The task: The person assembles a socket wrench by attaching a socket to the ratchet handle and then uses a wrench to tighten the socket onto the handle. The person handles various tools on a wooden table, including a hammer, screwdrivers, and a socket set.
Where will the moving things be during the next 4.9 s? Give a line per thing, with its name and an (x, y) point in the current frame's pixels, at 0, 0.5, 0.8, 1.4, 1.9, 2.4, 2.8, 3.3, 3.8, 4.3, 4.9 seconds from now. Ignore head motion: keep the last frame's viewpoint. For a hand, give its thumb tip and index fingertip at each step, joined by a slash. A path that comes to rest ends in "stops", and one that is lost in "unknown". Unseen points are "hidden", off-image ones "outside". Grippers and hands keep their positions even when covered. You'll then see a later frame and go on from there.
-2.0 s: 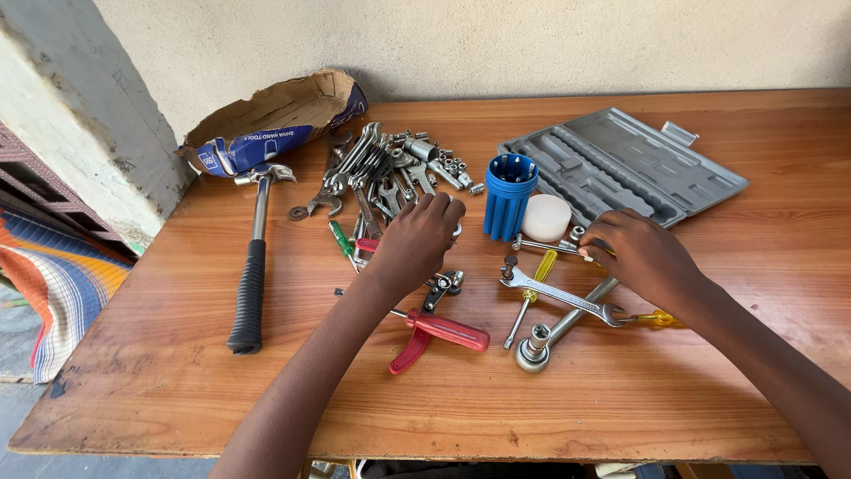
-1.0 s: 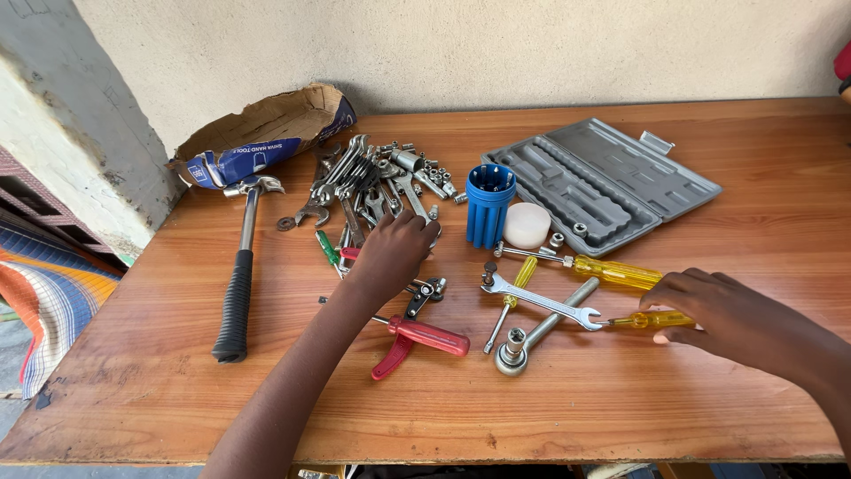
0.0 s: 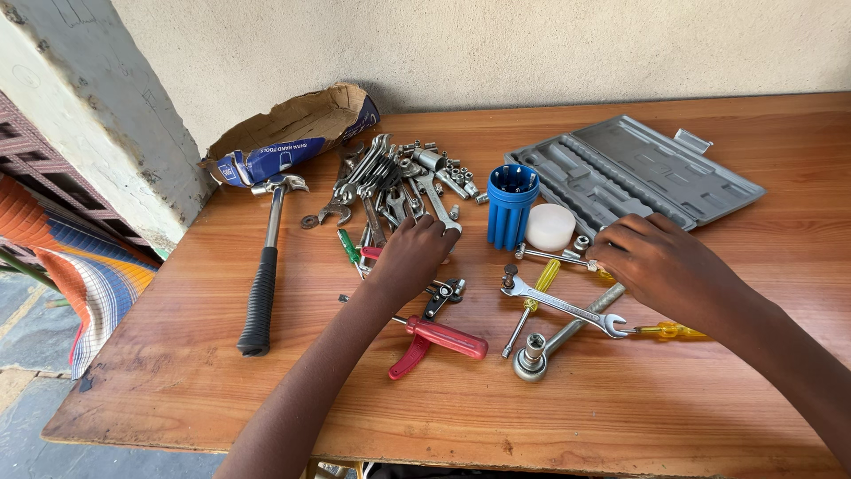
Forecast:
left hand: (435, 255)/(451, 233) (435, 250)/(446, 238) (433, 251)/(448, 234) (413, 220)/(421, 200) (410, 234)/(393, 223) (412, 250)/(393, 244) (399, 244)/(392, 235) (420, 244)/(396, 226) (425, 248)/(399, 231) stops
right hand: (611, 277)/(590, 254) (574, 304)/(574, 289) (574, 305)/(577, 290) (587, 289)/(591, 276) (610, 262)/(613, 253) (612, 262)/(619, 254) (613, 273)/(621, 268) (650, 274)/(637, 252) (650, 296)/(636, 264) (642, 293)/(640, 269) (640, 291)/(634, 266)

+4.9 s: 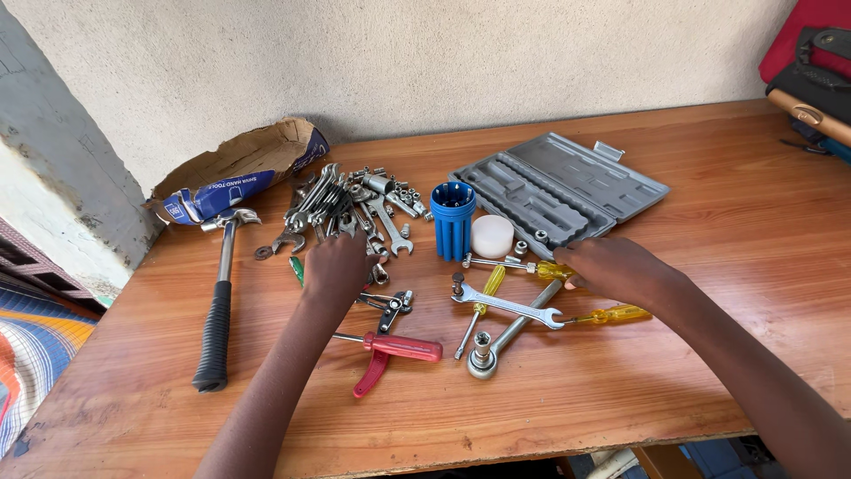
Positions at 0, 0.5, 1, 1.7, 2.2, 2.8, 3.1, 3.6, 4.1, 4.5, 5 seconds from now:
chrome ratchet handle: (515, 327) (515, 327) (515, 327) (515, 327) (515, 327) (515, 327) (515, 327) (512, 334) (495, 348) (476, 361) (461, 371)
small chrome socket: (481, 342) (481, 342) (481, 342) (481, 342) (481, 342) (481, 342) (481, 342) (480, 351) (457, 368) (429, 383) (407, 393)
shiny open-end wrench: (507, 305) (507, 305) (507, 305) (507, 305) (530, 311) stops
left hand: (382, 260)/(355, 249) (379, 250)/(357, 235) (457, 295)/(451, 284) (512, 319)/(531, 292) (501, 306)/(518, 303) stops
right hand: (572, 285)/(566, 263) (608, 264)/(588, 243) (553, 352)/(524, 281) (549, 336)/(550, 259) (624, 343)/(605, 300) (525, 395)/(502, 345) (499, 398)/(490, 349) (496, 413)/(486, 357) (482, 443)/(463, 366) (462, 467)/(439, 383) (459, 460)/(433, 382)

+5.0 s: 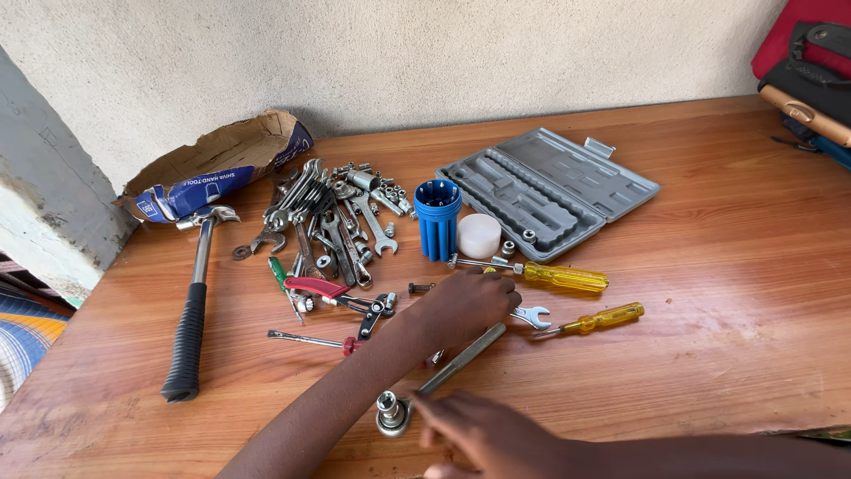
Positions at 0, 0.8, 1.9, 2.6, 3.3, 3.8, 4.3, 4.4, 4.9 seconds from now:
small amber tester screwdriver: (589, 322) (531, 348) (518, 361) (506, 361) stops
shiny open-end wrench: (519, 313) (516, 312) (512, 313) (483, 312) (464, 299) (464, 299) (474, 304) (474, 304) (481, 309)
left hand: (490, 314)/(500, 306) (491, 317)/(502, 306) (492, 313)/(499, 305) (427, 263)/(439, 256) (407, 278)/(423, 264) (433, 283)/(437, 270) stops
right hand: (440, 471)/(414, 391) (566, 375)/(538, 335) (540, 390)/(519, 341) (527, 321)/(523, 293) (478, 327)/(467, 306) stops

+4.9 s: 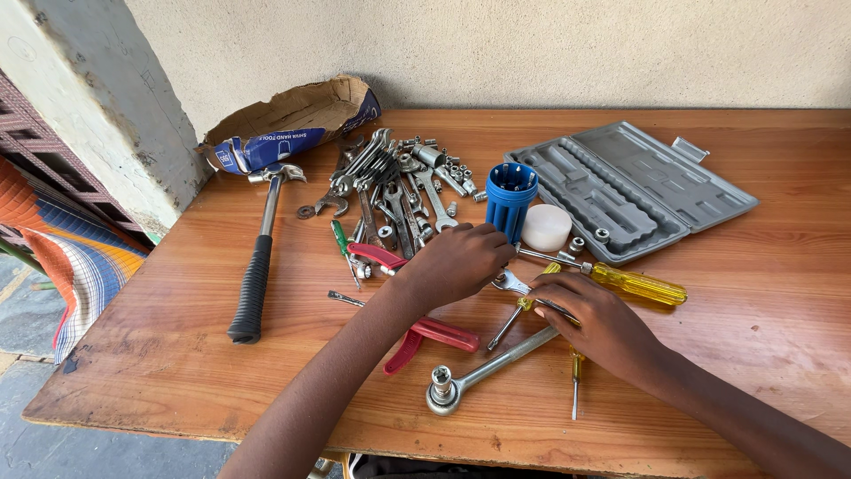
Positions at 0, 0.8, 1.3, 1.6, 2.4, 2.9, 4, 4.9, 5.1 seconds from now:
chrome ratchet handle: (496, 365) (496, 365) (496, 365) (496, 365) (511, 382) (486, 402) (498, 422) (621, 298) (588, 319)
small chrome socket: (441, 378) (441, 378) (441, 378) (441, 378) (436, 389) (434, 415) (513, 336) (499, 310) hidden
left hand: (501, 268)/(506, 255) (477, 241)/(454, 230) (428, 225)/(411, 220) (429, 223)/(414, 223) (440, 226)/(422, 218) (448, 235)/(431, 226) (567, 349)/(538, 337) (548, 284)/(488, 284) (461, 243)/(434, 254)
right hand: (538, 315)/(531, 292) (556, 300)/(561, 282) (469, 420)/(458, 376) (469, 407)/(453, 379) (436, 445)/(437, 393) (435, 460)/(420, 406) (502, 438)/(474, 374) (532, 321)/(534, 307) (516, 357)/(530, 334)

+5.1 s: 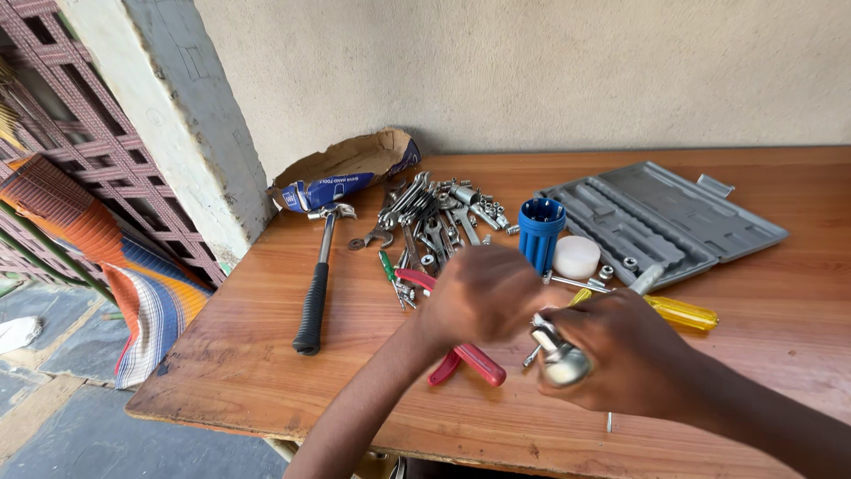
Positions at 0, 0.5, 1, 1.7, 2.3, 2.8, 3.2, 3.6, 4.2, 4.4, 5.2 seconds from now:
chrome ratchet handle: (612, 313) (674, 283) (669, 289) (682, 286) (689, 287) (695, 272) (711, 271) (722, 265) stops
left hand: (506, 272)/(482, 281) (467, 273)/(448, 262) (460, 270)/(447, 261) (436, 256)/(425, 252) (408, 277)/(409, 261) (409, 281)/(414, 263) (413, 282)/(419, 258) (414, 281)/(422, 259) (416, 280)/(423, 261) (414, 281)/(422, 267) (414, 293)/(425, 281)
right hand: (554, 377)/(567, 355) (581, 324)/(619, 293) (580, 322)/(619, 290) (592, 309)/(631, 280) (599, 310)/(631, 279) (611, 308)/(622, 264) (635, 262)/(625, 256) (636, 260)/(622, 251) (634, 261)/(622, 251) (636, 261)/(622, 252) (640, 255)/(624, 245)

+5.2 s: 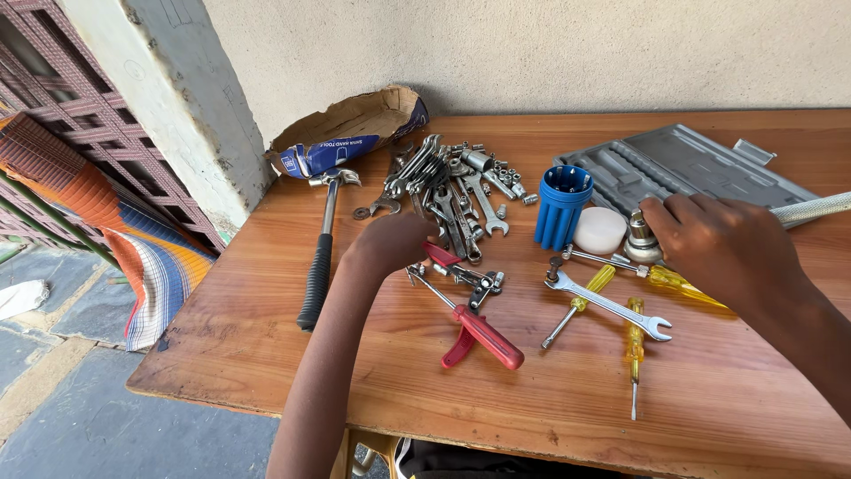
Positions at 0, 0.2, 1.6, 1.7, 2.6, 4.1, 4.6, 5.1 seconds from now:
chrome ratchet handle: (765, 221) (762, 222) (792, 263) (790, 263) (766, 266) (774, 273) (665, 343) (676, 340)
wide chrome socket: hidden hidden hidden hidden hidden hidden (545, 286) (590, 330)
red-handled wire stripper pliers: (472, 287) (471, 287) (514, 271) stops
left hand: (422, 256)/(432, 242) (431, 240)/(434, 235) (434, 243)/(450, 229) (432, 238)/(442, 232) (413, 242)/(411, 212) (431, 220)/(450, 213) (539, 283)/(557, 275) (582, 327)/(603, 317)
right hand: (676, 214)/(659, 202) (677, 218)/(662, 208) (714, 265)/(703, 244) (711, 264)/(704, 248) (697, 273)/(689, 241) (666, 287)/(677, 253) (612, 375)/(619, 328) (609, 376)/(617, 334)

